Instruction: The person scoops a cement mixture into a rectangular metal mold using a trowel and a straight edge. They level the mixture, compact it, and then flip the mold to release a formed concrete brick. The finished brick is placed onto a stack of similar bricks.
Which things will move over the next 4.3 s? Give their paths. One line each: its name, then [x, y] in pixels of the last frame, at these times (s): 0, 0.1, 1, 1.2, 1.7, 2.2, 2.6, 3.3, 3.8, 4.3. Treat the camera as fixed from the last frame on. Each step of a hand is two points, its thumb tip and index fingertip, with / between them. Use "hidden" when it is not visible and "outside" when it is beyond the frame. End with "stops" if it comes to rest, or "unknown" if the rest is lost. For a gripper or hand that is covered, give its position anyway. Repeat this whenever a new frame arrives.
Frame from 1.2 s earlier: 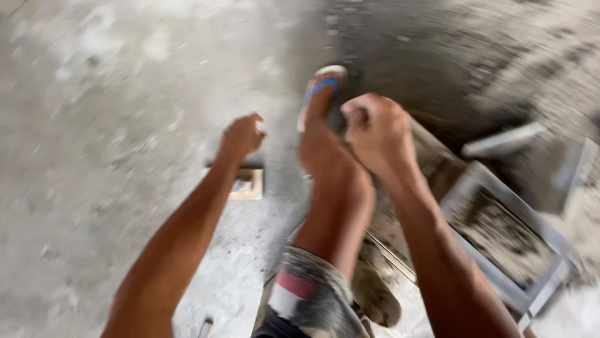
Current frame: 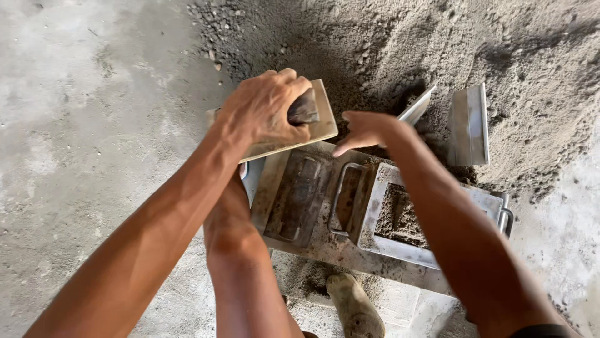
wooden press block with dark handle: [279, 122] [280, 124] [560, 260] [592, 275] [526, 255] [555, 276] [496, 261] [503, 273] [494, 259] [514, 270]
steel pipe: [499, 207] [499, 207] [499, 207] [499, 207] [452, 269] [508, 239] [491, 249] [455, 283] [495, 248] [444, 274]
left hand: [304, 135]/[300, 104] [307, 137]/[299, 107] [525, 273]/[506, 220] [538, 283]/[524, 238] [486, 255]/[486, 221] [515, 285]/[509, 229] [413, 266]/[430, 202] [429, 268]/[438, 201] [409, 266]/[430, 206] [421, 270]/[440, 210]
right hand: [334, 167]/[344, 125] [355, 176]/[358, 125] [564, 258]/[555, 250] [498, 295]/[511, 289] [518, 308]/[510, 314] outside outside [566, 293]/[531, 316] [596, 312]/[546, 322] [514, 282]/[487, 301]

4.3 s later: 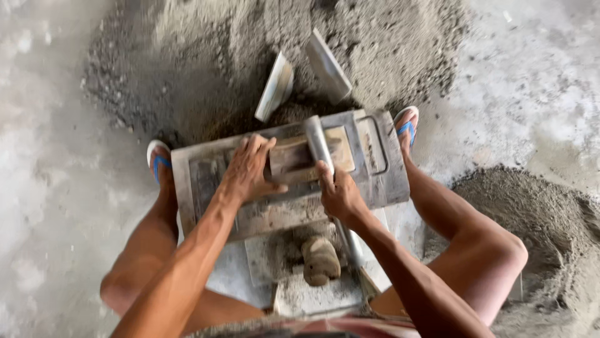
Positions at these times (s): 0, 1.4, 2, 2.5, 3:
wooden press block with dark handle: [302, 158] [307, 155] [303, 156] [66, 229] [154, 316]
steel pipe: [333, 191] [382, 170] [372, 168] [372, 168] hidden
left hand: [289, 195]/[276, 145] [330, 180]/[312, 147] [325, 165]/[311, 147] [99, 231]/[73, 215] [173, 305]/[153, 297]
right hand: [316, 166]/[322, 190] [383, 146]/[378, 163] [388, 174]/[382, 157] [104, 223]/[71, 209] [116, 303]/[98, 300]

